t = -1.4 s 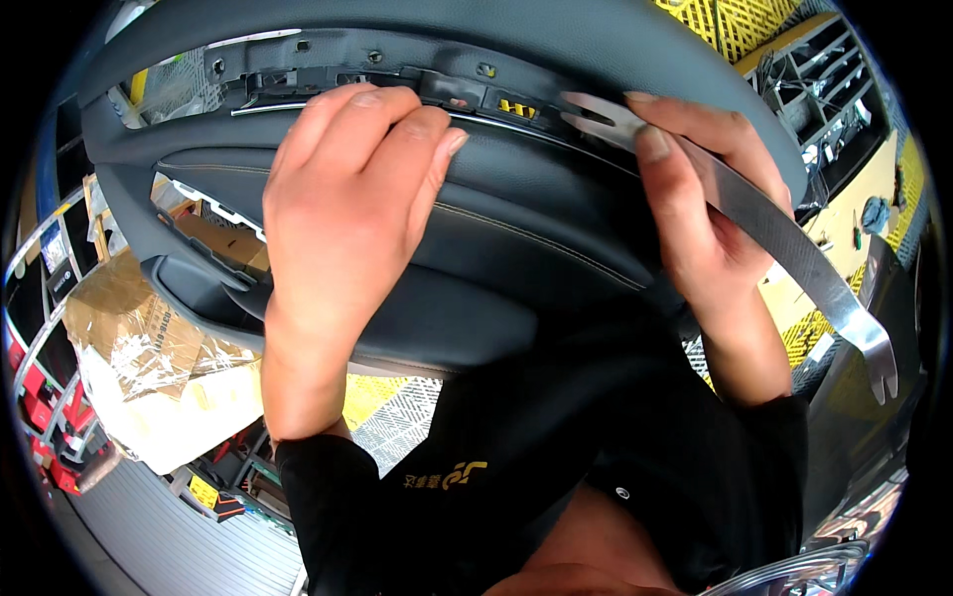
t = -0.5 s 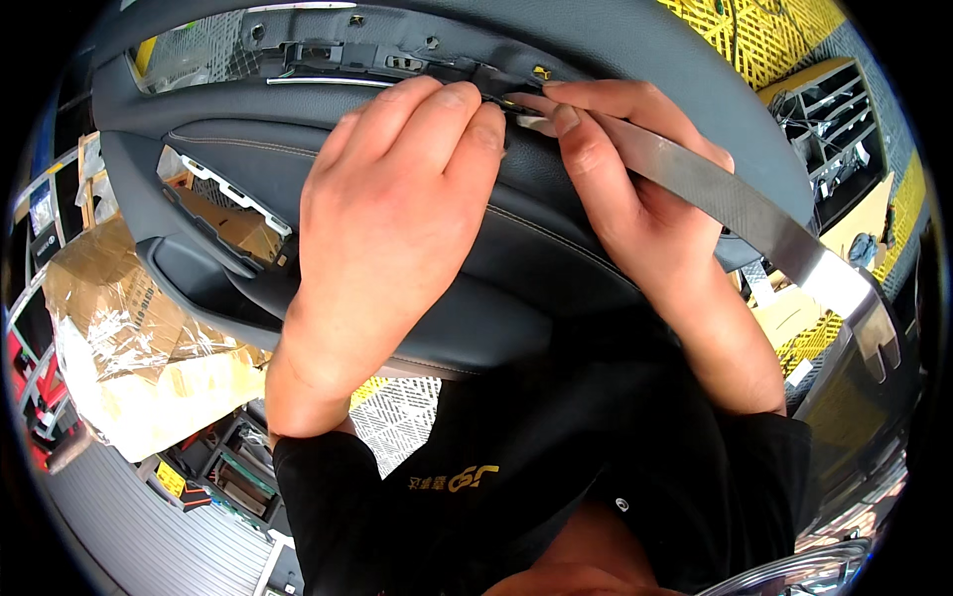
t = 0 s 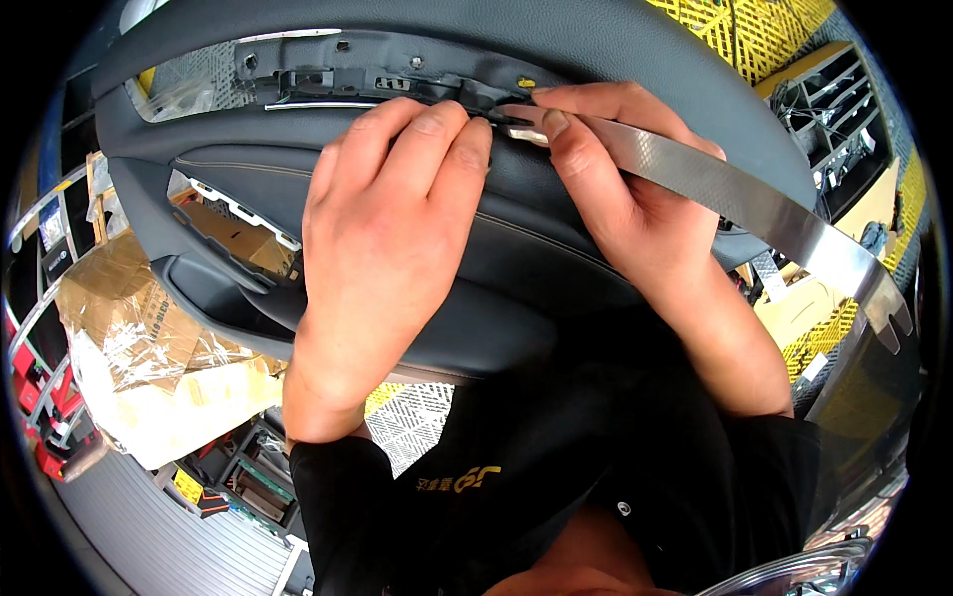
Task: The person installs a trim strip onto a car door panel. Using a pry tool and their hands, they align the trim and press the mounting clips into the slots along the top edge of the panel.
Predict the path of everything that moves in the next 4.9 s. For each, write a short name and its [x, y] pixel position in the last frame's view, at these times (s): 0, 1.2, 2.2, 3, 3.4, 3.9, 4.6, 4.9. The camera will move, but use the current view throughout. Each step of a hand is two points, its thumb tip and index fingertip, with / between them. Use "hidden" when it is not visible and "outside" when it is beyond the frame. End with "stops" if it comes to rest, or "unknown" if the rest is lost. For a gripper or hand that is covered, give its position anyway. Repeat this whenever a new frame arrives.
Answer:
black car door panel: [514, 238] [450, 230] [420, 223] [395, 210] [395, 212] [397, 208] [368, 207] [369, 204]
forked metal pry tool: [730, 191] [764, 226] [686, 119] [614, 50] [607, 42] [616, 48] [605, 69] [606, 74]
left hand: [459, 175]/[473, 127] [383, 154]/[371, 100] [361, 112]/[360, 87] [345, 106]/[345, 77] [343, 103]/[342, 76] [344, 109]/[347, 78] [272, 104]/[275, 81] [280, 104]/[285, 80]
right hand: [553, 120]/[549, 100] [700, 150]/[687, 123] [475, 64]/[473, 24] [403, 53]/[399, 39] [408, 51]/[407, 43] [412, 52]/[410, 47] [400, 59]/[401, 41] [427, 27]/[424, 19]

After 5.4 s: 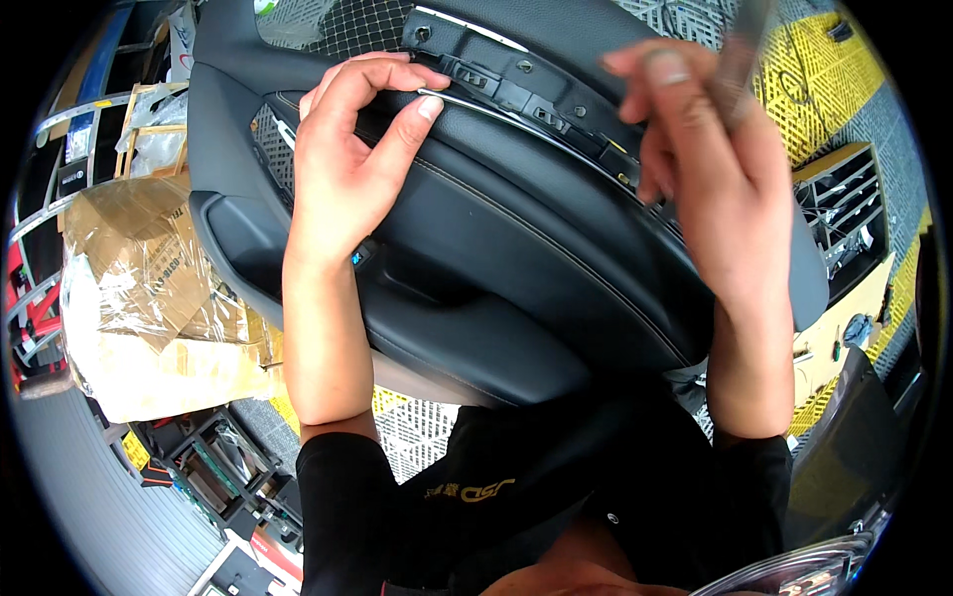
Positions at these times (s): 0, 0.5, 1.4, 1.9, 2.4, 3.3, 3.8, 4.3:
black car door panel: [476, 223] [465, 224] [454, 239] [463, 241] [468, 235] [473, 243] [494, 237] [483, 223]
forked metal pry tool: [740, 52] [433, 55] [469, 31] [477, 31] [478, 34] [798, 114] [729, 90] [705, 104]
left hand: [427, 103]/[418, 84] [411, 104]/[402, 91] [421, 94]/[435, 72] [437, 95]/[443, 70] [440, 96]/[443, 66] [462, 122]/[476, 102] [484, 121]/[491, 101] [486, 118]/[484, 87]
right hand: [668, 73]/[621, 73] [472, 102]/[498, 100] [495, 86]/[525, 76] [496, 88]/[534, 63] [505, 87]/[537, 62] [822, 52]/[739, 58] [630, 58]/[629, 49] [600, 81]/[592, 66]

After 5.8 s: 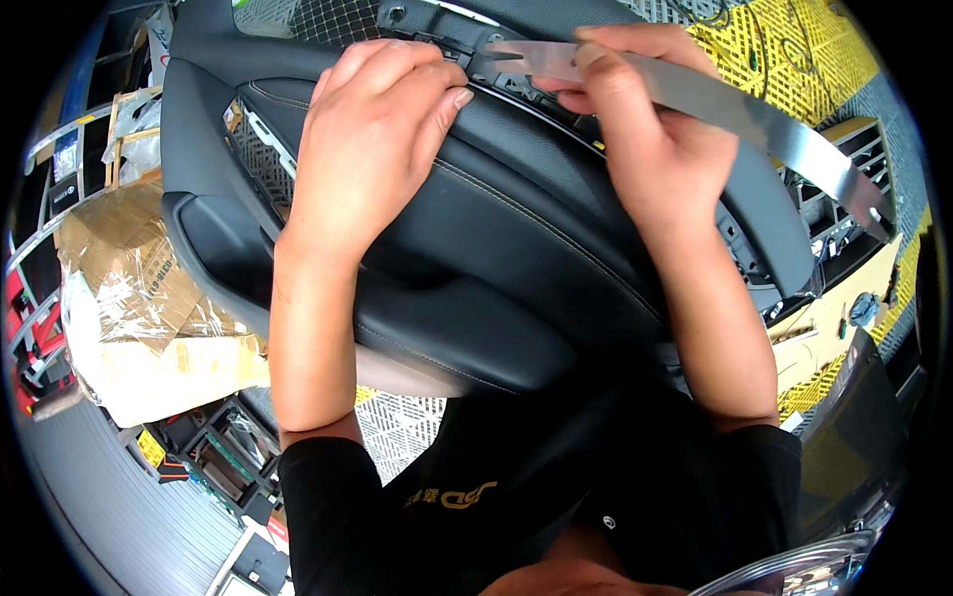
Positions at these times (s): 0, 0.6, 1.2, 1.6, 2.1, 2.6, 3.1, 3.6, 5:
black car door panel: [476, 223] [470, 213] [477, 223] [477, 216] [473, 218] [471, 218] [476, 222] [483, 233] [506, 236]
forked metal pry tool: [715, 101] [703, 119] [710, 127] [710, 124] [704, 120] [703, 118] [700, 117] [720, 120] [866, 346]
left hand: [453, 95]/[450, 74] [451, 90]/[457, 68] [454, 95]/[462, 72] [457, 95]/[469, 71] [455, 95]/[466, 70] [457, 95]/[466, 70] [470, 91]/[477, 69] [467, 98]/[475, 77] [465, 148]/[494, 120]
right hand: [579, 58]/[574, 42] [560, 75]/[556, 59] [561, 74]/[554, 66] [578, 70]/[567, 62] [572, 67]/[565, 59] [572, 71]/[562, 61] [540, 56]/[546, 57] [555, 71]/[555, 72] [891, 341]/[891, 336]

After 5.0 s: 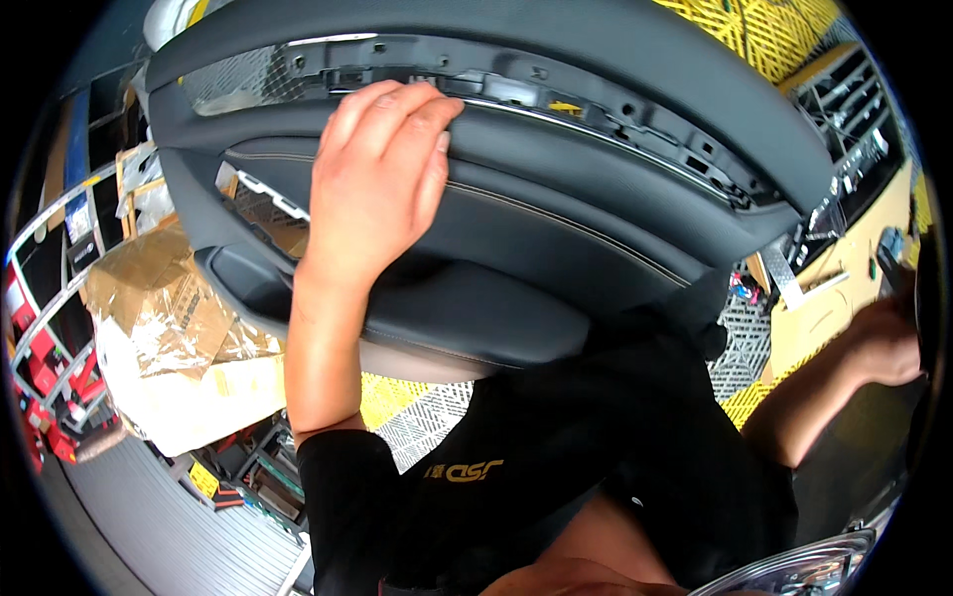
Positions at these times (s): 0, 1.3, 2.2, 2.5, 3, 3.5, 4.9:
black car door panel: [484, 209] [499, 230] [511, 296] [505, 272] [486, 233] [513, 234] [583, 205]
left hand: [430, 135]/[448, 104] [237, 112]/[205, 115] [250, 140]/[250, 132] [279, 124]/[291, 104] [278, 134]/[288, 119] [324, 120]/[298, 95] [599, 333]/[650, 272]
right hand: [916, 261]/[916, 256] [864, 188]/[830, 146] unknown

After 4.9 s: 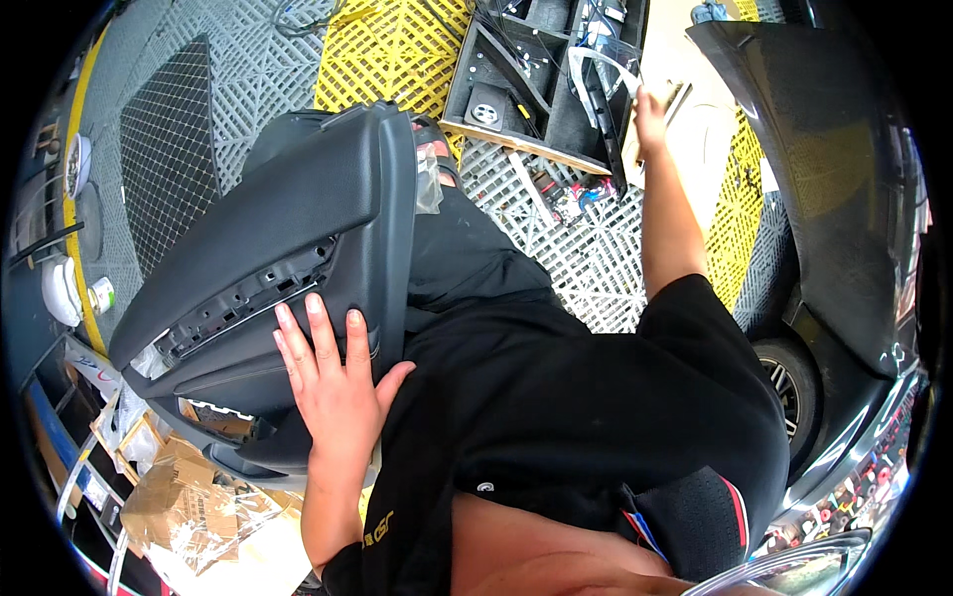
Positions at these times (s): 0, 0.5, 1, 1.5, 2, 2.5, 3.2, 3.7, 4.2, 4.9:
black car door panel: [276, 305] [269, 312] [262, 331] [248, 341] [257, 360] [252, 350] [247, 335] [260, 305] [274, 279] [258, 310]
carbon-pattern trim strip: [600, 97] [619, 97] [650, 133] [81, 123] [177, 406] [149, 356] [616, 51] [610, 108] [599, 94] [599, 94]
left hand: [397, 365]/[347, 307] [393, 361]/[364, 302] [400, 360]/[394, 286] [440, 311]/[450, 247] [443, 300]/[441, 243] [443, 306]/[437, 245] [385, 320]/[382, 262] [383, 311]/[381, 252] [381, 312]/[381, 252] [382, 306]/[386, 244]
right hand: [631, 88]/[635, 92] [609, 130]/[615, 122] [662, 142]/[623, 134] [313, 143]/[269, 35] [272, 311]/[215, 296] [227, 274]/[237, 261] [613, 91]/[634, 63] [591, 155]/[610, 150] [634, 159]/[644, 166] [640, 142]/[629, 159]

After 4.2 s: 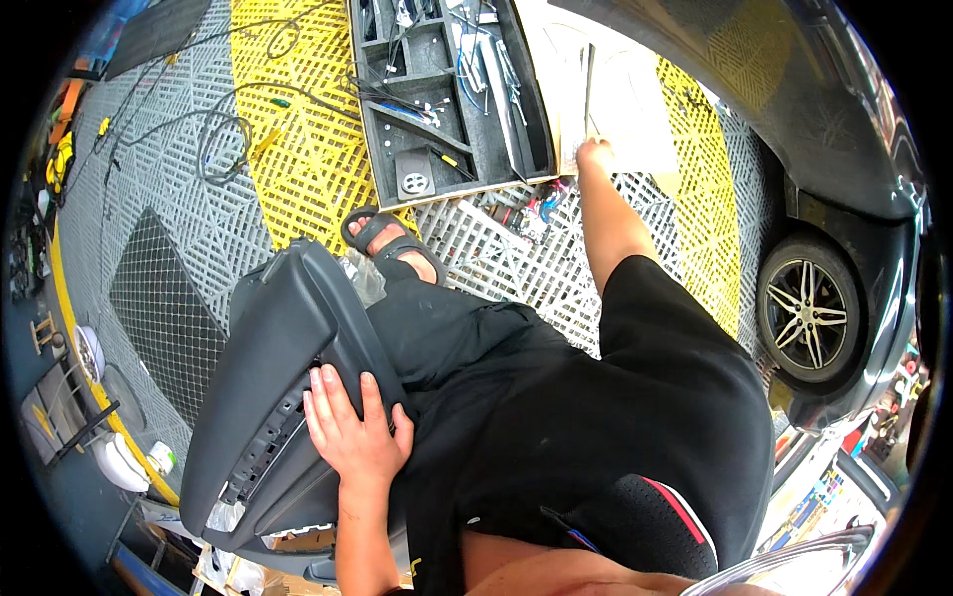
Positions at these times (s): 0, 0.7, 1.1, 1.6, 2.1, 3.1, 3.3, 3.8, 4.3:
black car door panel: [290, 425] [289, 452] [295, 464] [306, 475] [309, 475] [314, 471] [318, 478] [313, 482] [314, 492]
glossy black trim strip with chrome edge: [588, 89] [575, 94] [584, 177] [187, 201] [223, 531] [255, 488] [261, 497] [267, 501] [273, 532]
left hand: [389, 410]/[359, 372] [387, 406]/[359, 365] [392, 409]/[365, 370] [413, 395]/[382, 356] [415, 376]/[383, 340] [422, 388]/[408, 358] [427, 405]/[418, 381] [421, 405]/[409, 387] [409, 419]/[403, 408]
right hand: [570, 139]/[584, 139] [566, 122]/[565, 143] [572, 239]/[587, 242] [434, 205]/[410, 146] [274, 458]/[217, 472] [313, 375]/[259, 402] [329, 379]/[273, 405] [342, 380]/[284, 400] [335, 400]/[280, 397]

